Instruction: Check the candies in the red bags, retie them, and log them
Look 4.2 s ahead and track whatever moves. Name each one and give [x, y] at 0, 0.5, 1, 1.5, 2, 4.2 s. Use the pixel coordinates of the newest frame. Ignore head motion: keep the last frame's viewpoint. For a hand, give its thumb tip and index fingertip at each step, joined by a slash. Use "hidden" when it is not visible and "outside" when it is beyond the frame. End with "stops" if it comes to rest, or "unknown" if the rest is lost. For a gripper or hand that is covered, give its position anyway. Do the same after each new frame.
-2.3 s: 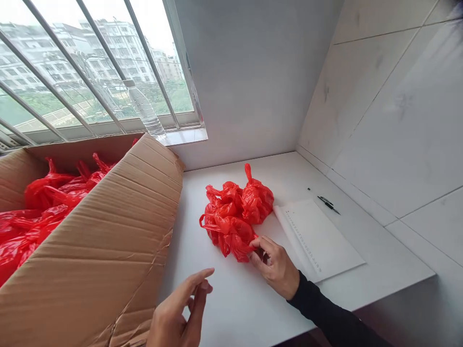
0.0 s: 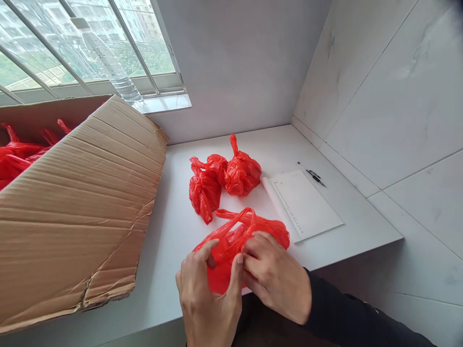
red plastic bag of candies: [239, 246] [249, 251] [238, 261] [241, 260] [238, 259] [231, 275]
left hand: [231, 259]/[218, 249] [227, 267]/[226, 265] unknown
right hand: [241, 265]/[242, 270] [256, 265]/[250, 252] [266, 253]/[258, 255] [264, 250]/[256, 244] [248, 261]/[251, 245] [230, 254]/[226, 248]

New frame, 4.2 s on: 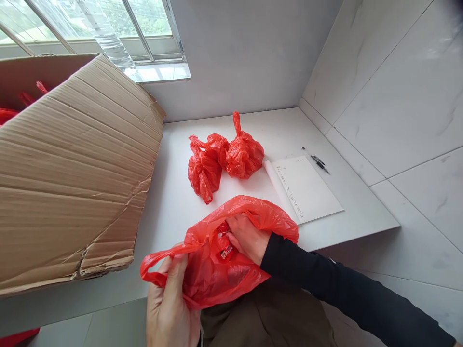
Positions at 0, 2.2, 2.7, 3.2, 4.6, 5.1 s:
red plastic bag of candies: [228, 253] [228, 248] [235, 248] [238, 248] [243, 249] [249, 233]
right hand: [227, 233]/[223, 228] [240, 225]/[236, 224] unknown

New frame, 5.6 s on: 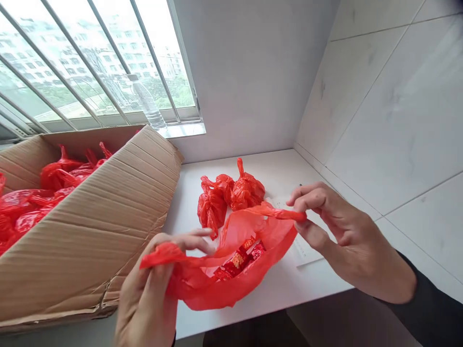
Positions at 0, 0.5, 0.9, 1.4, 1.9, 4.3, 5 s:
red plastic bag of candies: [231, 262] [244, 277] [234, 266] [240, 277] [239, 268] [0, 249] [0, 249]
red plastic bag of candies: [212, 209] [212, 209] [212, 209] [212, 209] [212, 209] [212, 209] [226, 267]
left hand: [165, 240]/[192, 257] [257, 253]/[252, 268] [222, 227]/[238, 233] [210, 259]/[239, 233] [209, 268]/[217, 240] unknown
right hand: [300, 223]/[298, 224] [236, 255]/[221, 233] [245, 240]/[247, 244] [237, 239]/[225, 234] [248, 223]/[250, 224] [249, 244]/[245, 242] [236, 257]/[230, 242]

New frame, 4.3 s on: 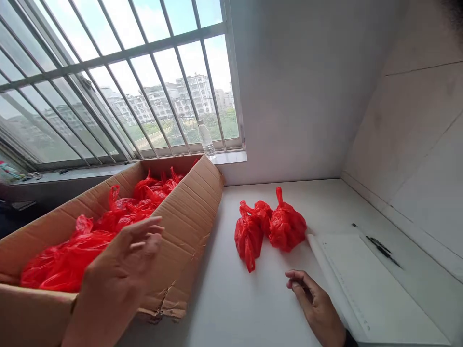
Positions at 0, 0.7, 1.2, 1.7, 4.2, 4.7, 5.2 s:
red plastic bag of candies: [248, 238] [272, 302] [275, 308] [285, 309] [260, 332] [258, 336] [266, 336]
right hand: [295, 283]/[289, 278] [281, 294]/[275, 274] [297, 307]/[295, 304] [318, 298]/[325, 316] [286, 328]/[264, 278] [289, 338]/[272, 317] [313, 337]/[293, 303]

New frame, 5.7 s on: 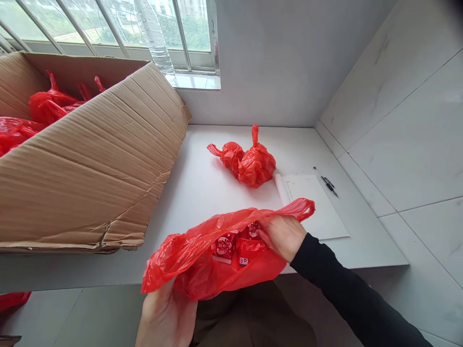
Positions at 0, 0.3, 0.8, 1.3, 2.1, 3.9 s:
left hand: [194, 258]/[176, 236] [198, 262]/[175, 235] [196, 254]/[182, 234] [196, 246]/[186, 231] [192, 248]/[182, 232] [194, 250]/[183, 234]
right hand: [263, 226]/[262, 230] [265, 227]/[260, 227] [263, 218]/[266, 227] [272, 229]/[255, 226] [255, 237]/[242, 236] [253, 255]/[238, 250]

